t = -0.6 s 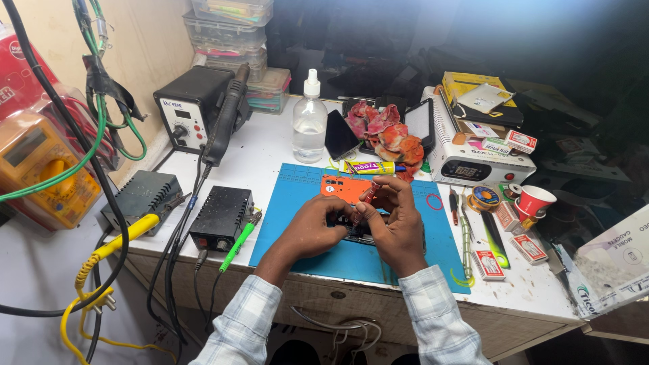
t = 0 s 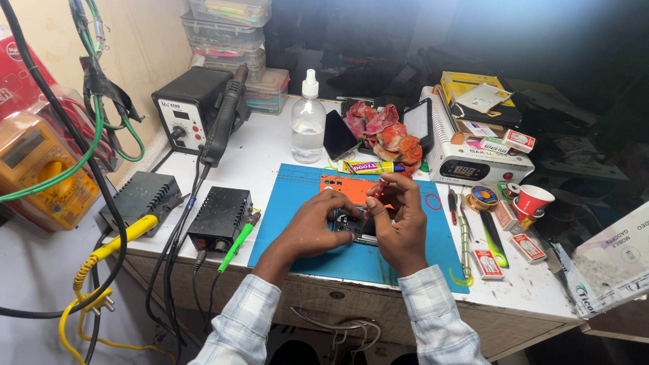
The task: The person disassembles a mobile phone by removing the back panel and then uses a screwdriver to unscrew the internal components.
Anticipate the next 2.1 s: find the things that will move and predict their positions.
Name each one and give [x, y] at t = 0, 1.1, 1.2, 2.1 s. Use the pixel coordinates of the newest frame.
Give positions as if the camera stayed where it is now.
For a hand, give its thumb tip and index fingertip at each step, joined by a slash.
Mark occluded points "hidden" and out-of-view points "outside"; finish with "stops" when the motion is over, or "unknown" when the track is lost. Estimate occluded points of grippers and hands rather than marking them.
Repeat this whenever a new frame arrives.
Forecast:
small red precision screwdriver: [371, 201] [360, 231] [360, 229] [347, 227]
left hand: [346, 237]/[353, 220] [349, 242]/[349, 211] [347, 240]/[348, 211] [343, 237]/[345, 205]
right hand: [368, 201]/[382, 178] [360, 240]/[361, 231] [359, 239]/[359, 229] [354, 240]/[361, 231]

